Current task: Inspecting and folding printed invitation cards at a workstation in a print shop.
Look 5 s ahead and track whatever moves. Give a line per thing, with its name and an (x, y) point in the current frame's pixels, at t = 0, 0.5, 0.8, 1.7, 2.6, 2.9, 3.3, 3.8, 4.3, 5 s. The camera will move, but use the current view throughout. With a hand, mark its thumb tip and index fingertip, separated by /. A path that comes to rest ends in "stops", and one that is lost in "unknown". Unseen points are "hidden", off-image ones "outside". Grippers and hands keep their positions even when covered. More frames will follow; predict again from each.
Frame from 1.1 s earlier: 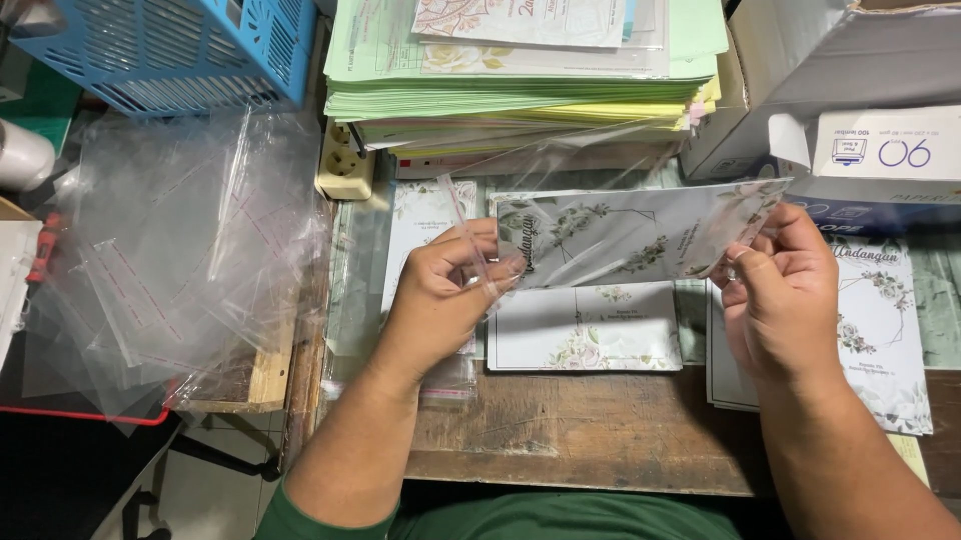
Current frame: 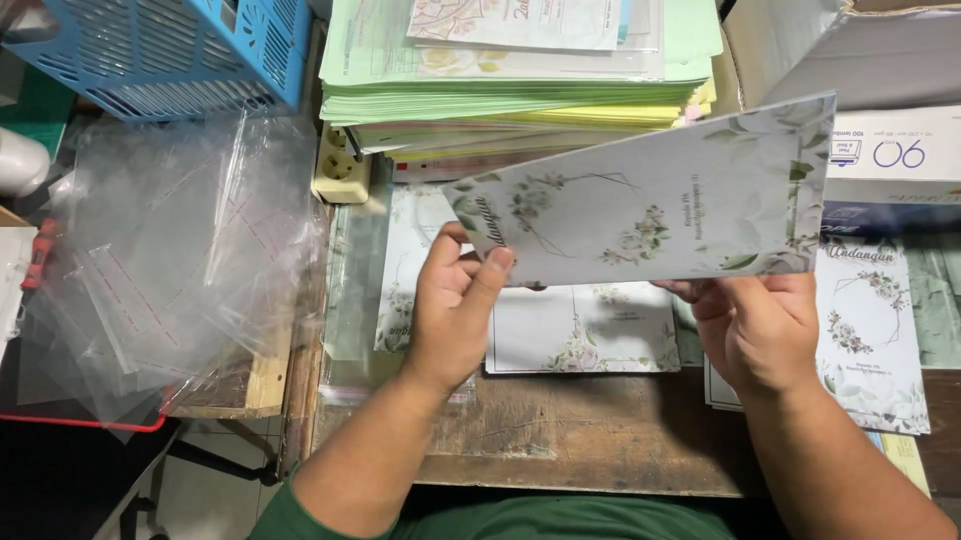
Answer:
white floral invitation card: (649, 202) (679, 226) (686, 254) (684, 223) (596, 228) (608, 249) (592, 255) (560, 293) (562, 306) (586, 281)
clear plastic sleeve: hidden (527, 192) (546, 212) (161, 217) hidden hidden hidden hidden hidden hidden
left hand: (504, 254)/(497, 238) (577, 330)/(516, 211) (546, 295)/(531, 229) (227, 249)/(143, 236) (522, 273)/(505, 247) (539, 298)/(524, 277) (546, 329)/(512, 231) (511, 273)/(579, 321) (549, 377)/(573, 280) (604, 420)/(612, 270)
right hand: (709, 275)/(734, 202) (709, 262)/(688, 219) (715, 267)/(693, 217) (722, 260)/(734, 289) (691, 272)/(769, 199) (615, 315)/(709, 221) (616, 334)/(696, 219) (598, 371)/(623, 250) (630, 311)/(632, 289) (616, 316)/(613, 291)

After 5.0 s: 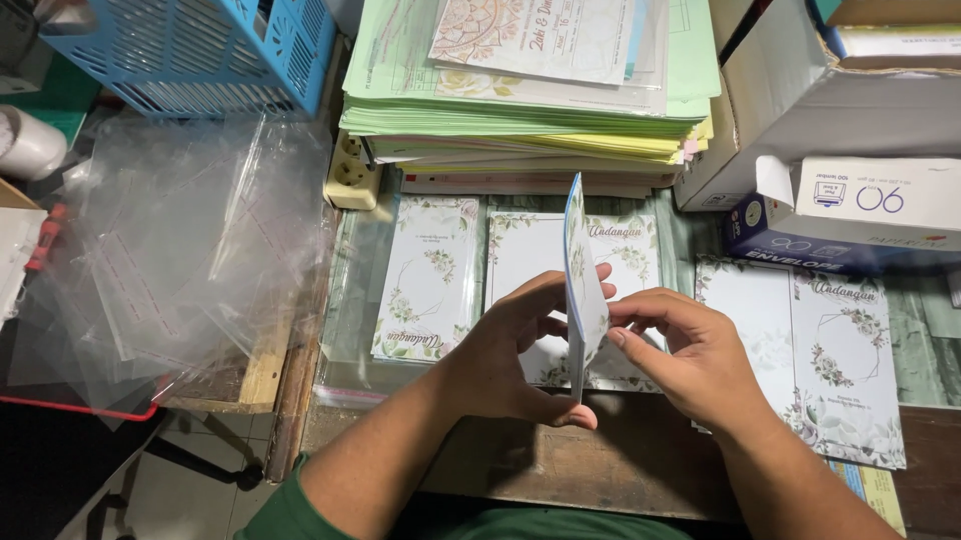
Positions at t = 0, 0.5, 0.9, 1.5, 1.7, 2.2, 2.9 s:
white floral invitation card: (584, 297) (579, 296) (589, 300) (633, 282) (628, 286) (629, 276) (612, 256)
left hand: (596, 430)/(611, 287) (596, 414)/(597, 268) (593, 404)/(587, 271) (565, 304)/(522, 253) (521, 263)/(510, 290) (512, 257)/(502, 285) (518, 264)/(480, 304)
right hand: (611, 334)/(609, 310) (610, 338)/(601, 316) (614, 348)/(599, 324) (686, 305)/(678, 273) (719, 289)/(704, 271) (738, 278)/(710, 297) (734, 269)/(719, 312)

